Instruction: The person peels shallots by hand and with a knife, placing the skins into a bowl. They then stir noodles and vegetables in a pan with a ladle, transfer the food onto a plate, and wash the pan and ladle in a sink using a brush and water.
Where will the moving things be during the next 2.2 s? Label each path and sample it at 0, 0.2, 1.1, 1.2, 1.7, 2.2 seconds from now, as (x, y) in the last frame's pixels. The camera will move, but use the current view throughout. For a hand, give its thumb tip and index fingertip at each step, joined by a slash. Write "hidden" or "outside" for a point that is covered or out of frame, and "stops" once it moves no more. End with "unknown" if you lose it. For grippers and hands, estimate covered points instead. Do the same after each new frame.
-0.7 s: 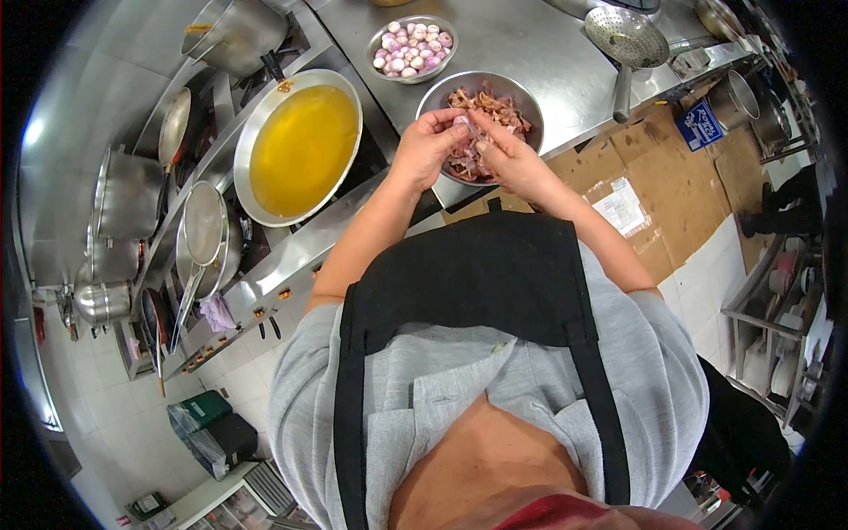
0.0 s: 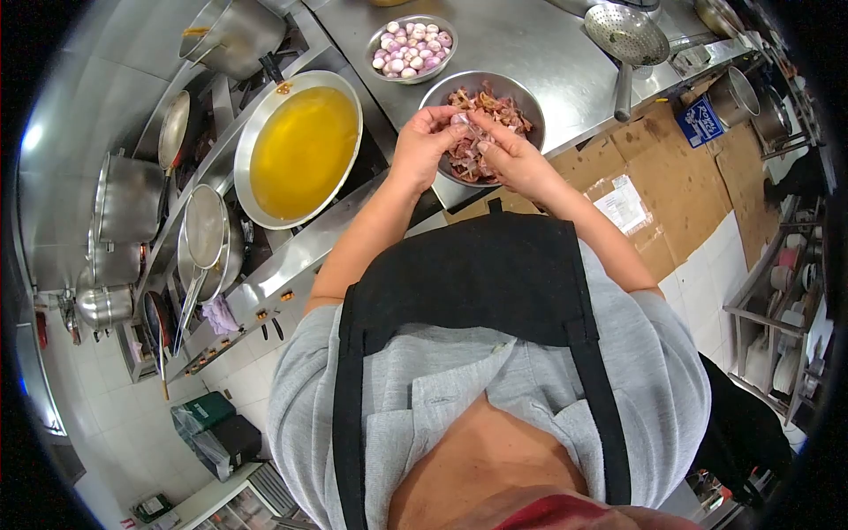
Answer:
dark-handled knife: (478, 132) (482, 131) (505, 125) (508, 112) (540, 127) (556, 139)
left hand: (462, 123)/(457, 110) (465, 123)/(458, 111) (406, 58)/(403, 56) (403, 42)/(396, 39) (500, 148)/(505, 142) (504, 152)/(509, 139)
right hand: (480, 141)/(468, 114) (485, 135)/(473, 112) (496, 126)/(494, 119) (497, 121)/(504, 120) (524, 114)/(520, 104) (540, 112)/(530, 99)

